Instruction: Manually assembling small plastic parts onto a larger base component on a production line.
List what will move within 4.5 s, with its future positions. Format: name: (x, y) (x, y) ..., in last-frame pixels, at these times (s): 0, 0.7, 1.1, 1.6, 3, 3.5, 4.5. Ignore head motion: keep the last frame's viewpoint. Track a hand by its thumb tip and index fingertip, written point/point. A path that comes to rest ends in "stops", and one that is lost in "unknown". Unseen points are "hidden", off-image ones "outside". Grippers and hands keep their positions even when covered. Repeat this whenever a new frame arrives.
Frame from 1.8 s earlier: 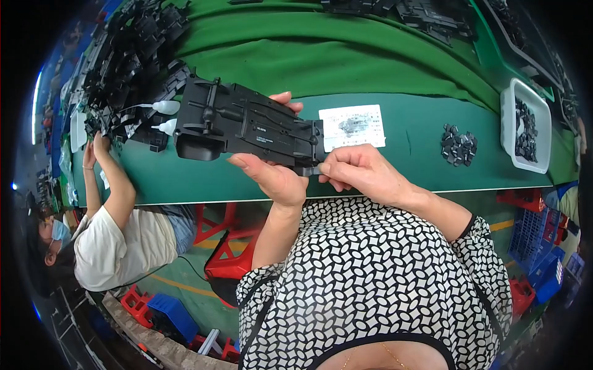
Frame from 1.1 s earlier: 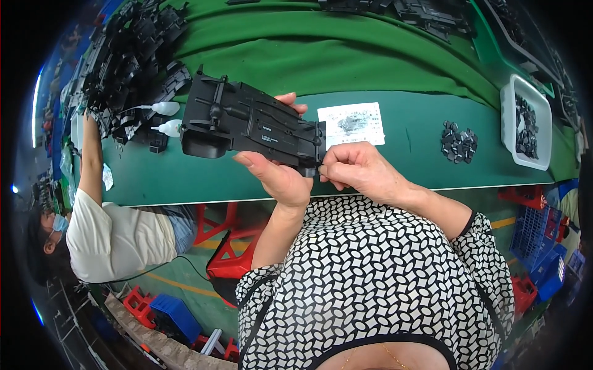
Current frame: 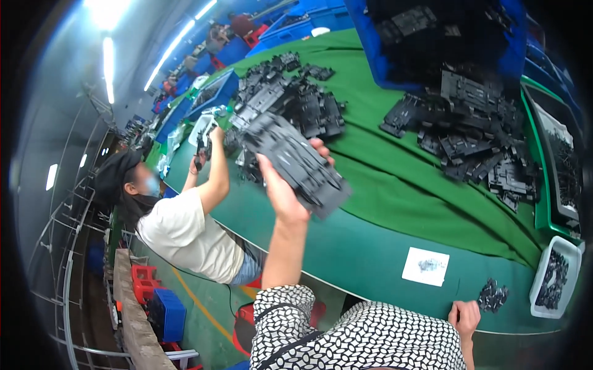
black plastic toy car chassis: (295, 164) (256, 96) hidden hidden hidden hidden hidden
black plastic toy car chassis: hidden hidden hidden hidden (478, 204) (426, 250) (366, 233)
left hand: (260, 156)/(305, 137) (294, 105)/(271, 91) (281, 101)/(263, 91) (267, 99)/(254, 86) (428, 216)/(434, 200) (376, 242)/(417, 233) (340, 232)/(366, 213)
right hand: (457, 306)/(457, 306) (457, 307)/(458, 302) (460, 302)/(462, 299) (455, 299)/(456, 301) (466, 281)/(477, 256) (446, 256)/(435, 250) (499, 292)/(502, 286)

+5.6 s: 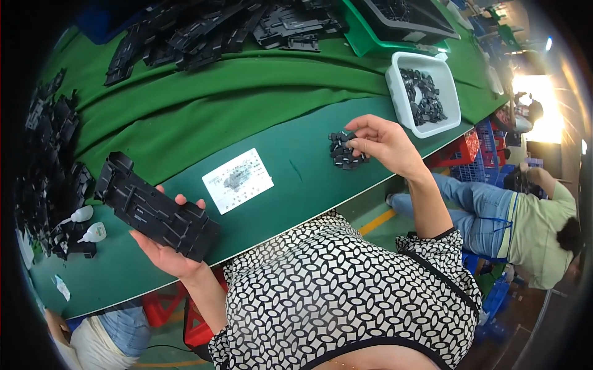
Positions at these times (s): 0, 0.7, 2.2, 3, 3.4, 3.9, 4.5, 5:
small black plastic part: (350, 137) (284, 164) (247, 169) (246, 175) (249, 170) (249, 171) (220, 204) (220, 207)
left hand: (132, 236)/(142, 191) (134, 228)/(144, 184) (136, 223)/(151, 177) unknown
right hand: (354, 141)/(348, 132) (289, 159)/(287, 159) (256, 168)/(255, 164) (258, 170)/(256, 166) (261, 170)/(258, 167) (263, 172)/(259, 169) (246, 208)/(231, 202) (247, 210)/(233, 205)

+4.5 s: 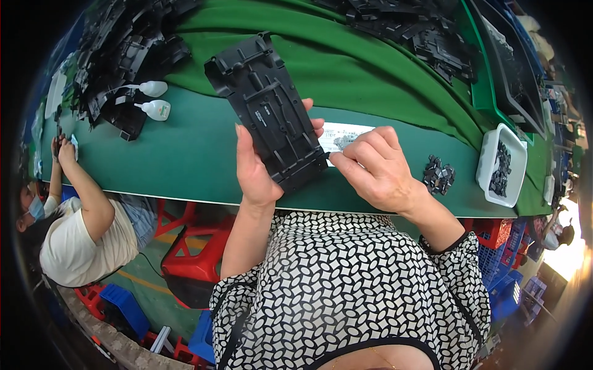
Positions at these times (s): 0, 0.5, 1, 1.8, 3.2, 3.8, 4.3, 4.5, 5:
black plastic toy car chassis: (270, 115) (271, 115) (271, 114) (253, 135) (245, 135) (258, 121) (256, 119) (256, 117) (259, 111)
small black plastic part: (327, 155) (325, 158) (321, 160) (324, 169) hidden hidden hidden hidden hidden
small black plastic part: hidden hidden hidden hidden hidden (435, 162) (439, 161) (419, 159) (354, 141)
left hand: (228, 125)/(287, 94) (233, 126)/(291, 96) (234, 129)/(291, 96) (208, 183)/(264, 112) (206, 172)/(259, 109) (220, 134)/(254, 93) (218, 132)/(251, 92) (219, 130)/(256, 92) (225, 120)/(262, 84)
right hand: (348, 172)/(342, 159) (346, 175)/(341, 163) (343, 177)/(338, 167) (333, 175)/(328, 183) (345, 183)/(340, 185) (437, 168)/(442, 165) (440, 168)/(441, 162) (426, 163)/(424, 158) (367, 148)/(365, 142)

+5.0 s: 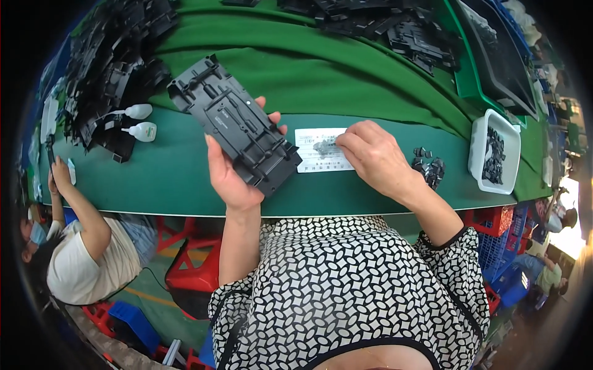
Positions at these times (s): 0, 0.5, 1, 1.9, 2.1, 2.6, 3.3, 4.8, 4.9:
black plastic toy car chassis: (235, 126) (239, 126) (240, 127) (246, 122) (248, 121) (249, 120) (253, 117) (228, 133) (228, 133)
small black plastic part: (335, 144) (330, 143) (331, 146) (303, 177) (282, 188) stops
left hand: (204, 137)/(237, 99) (208, 136)/(244, 101) (208, 135)/(249, 100) (214, 136)/(255, 99) (218, 140)/(261, 99) (228, 138)/(256, 97) (234, 140)/(260, 99) (247, 184)/(228, 120) (247, 182)/(228, 119)
right hand: (348, 150)/(345, 144) (344, 152)/(342, 145) (342, 152)/(342, 145) (324, 182)/(314, 176) (306, 193)/(290, 188) (308, 199)/(289, 188) (305, 198)/(285, 188) (291, 186)/(292, 200) (290, 185)/(292, 199)

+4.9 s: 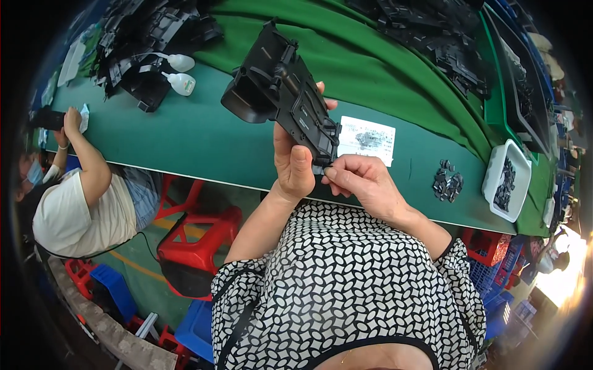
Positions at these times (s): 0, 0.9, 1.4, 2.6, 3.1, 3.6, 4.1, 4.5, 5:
black plastic toy car chassis: hidden hidden hidden (371, 1) (371, 96) (312, 113) (301, 123) (302, 128) (304, 134)
right hand: (330, 170)/(326, 184) (403, 194)/(404, 190) (397, 194)/(402, 188) (417, 192)/(424, 187) (410, 154)/(399, 129) (436, 184)/(436, 178) (435, 183)/(441, 179) (440, 186)/(446, 182) (437, 188)/(443, 185)

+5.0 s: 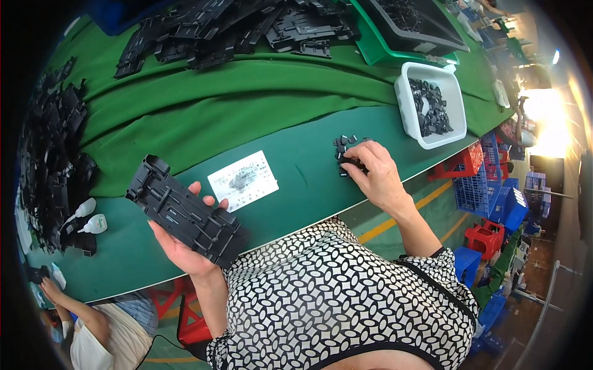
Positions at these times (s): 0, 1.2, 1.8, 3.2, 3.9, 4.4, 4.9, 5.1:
small black plastic part: (344, 160) (315, 167) (347, 159) (273, 177) (247, 178) (242, 175) (248, 176) (246, 180)
left hand: (149, 225)/(171, 184) (150, 218)/(176, 177) (149, 218)/(173, 176) (152, 212)/(188, 173) (151, 213)/(182, 172) stops
right hand: (349, 165)/(353, 159) (320, 165)/(316, 162) (352, 165)/(345, 155) (282, 173)/(277, 169) (258, 178)/(258, 173) stops

